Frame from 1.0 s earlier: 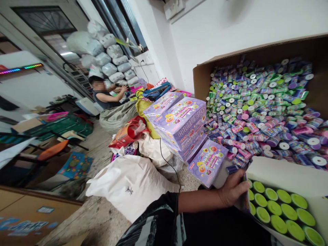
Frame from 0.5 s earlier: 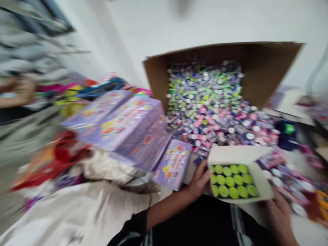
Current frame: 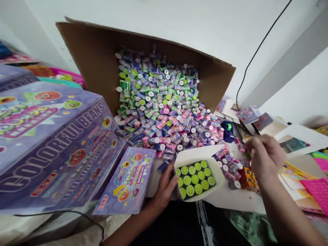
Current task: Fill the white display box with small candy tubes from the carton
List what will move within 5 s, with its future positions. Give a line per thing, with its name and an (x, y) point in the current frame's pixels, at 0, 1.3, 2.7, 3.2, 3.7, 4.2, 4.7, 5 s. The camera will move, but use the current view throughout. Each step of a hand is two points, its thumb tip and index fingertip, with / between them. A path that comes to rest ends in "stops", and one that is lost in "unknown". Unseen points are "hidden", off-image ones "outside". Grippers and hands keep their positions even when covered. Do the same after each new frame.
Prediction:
green-lidded candy tube: hidden hidden (199, 165) (195, 169) (189, 168) stops
green-lidded candy tube: hidden hidden (215, 214) (215, 214) (215, 214) (215, 214) (215, 214) (223, 188)
left hand: (177, 173)/(182, 166) (176, 177)/(181, 168) (191, 172)/(191, 164) (186, 170)/(187, 168) (180, 171)/(183, 171) (187, 174)/(186, 173) (184, 177)/(185, 172) (186, 180)/(180, 163)
right hand: (253, 137)/(250, 145) (164, 106)/(164, 100) (192, 170)/(193, 161) (195, 170)/(189, 165) (193, 176)/(190, 167) (201, 176)/(196, 168) (227, 174)/(232, 179) (222, 193)/(223, 189)

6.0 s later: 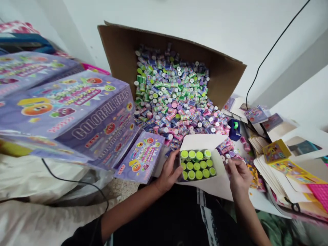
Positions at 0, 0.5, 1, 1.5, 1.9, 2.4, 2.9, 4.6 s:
green-lidded candy tube: hidden hidden (211, 99) (215, 156) (218, 152) (212, 151) (216, 150) (215, 154)
left hand: (180, 166)/(180, 150) (181, 169)/(181, 151) (178, 166)/(179, 153) (178, 163)/(179, 155) (179, 162)/(179, 155) (177, 162)/(179, 155) (176, 163)/(178, 154) (172, 162)/(176, 152)
right hand: (230, 159)/(230, 166) (188, 116)/(189, 112) (209, 103)/(208, 93) (213, 158)/(215, 154) (215, 155)/(216, 151) (211, 155)/(208, 146) (214, 153)/(214, 147) unknown

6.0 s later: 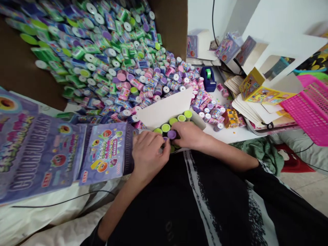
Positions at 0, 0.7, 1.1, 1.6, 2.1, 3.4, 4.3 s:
purple-lidded candy tube: (165, 141) (166, 138) (165, 139) (165, 137) (170, 133) hidden hidden
purple-lidded candy tube: hidden hidden (214, 115) (211, 113) hidden (189, 127) hidden
left hand: (168, 138)/(165, 145) (177, 147)/(175, 141) (178, 148)/(172, 139) (181, 149)/(174, 138) (173, 147)/(172, 133) (188, 128)/(189, 130) (187, 130)/(184, 130)
right hand: (175, 139)/(172, 135) (216, 111)/(216, 107) (215, 116)/(213, 110) (207, 115)/(212, 113) (216, 126)/(219, 126) (197, 109)/(194, 100) (189, 123)/(187, 120)

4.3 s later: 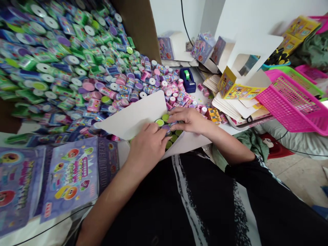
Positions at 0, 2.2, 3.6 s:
left hand: (168, 136)/(165, 136) (141, 151)/(139, 148) (139, 156)/(139, 151)
right hand: (168, 128)/(167, 125) (200, 125)/(200, 122) (158, 152)/(158, 149)

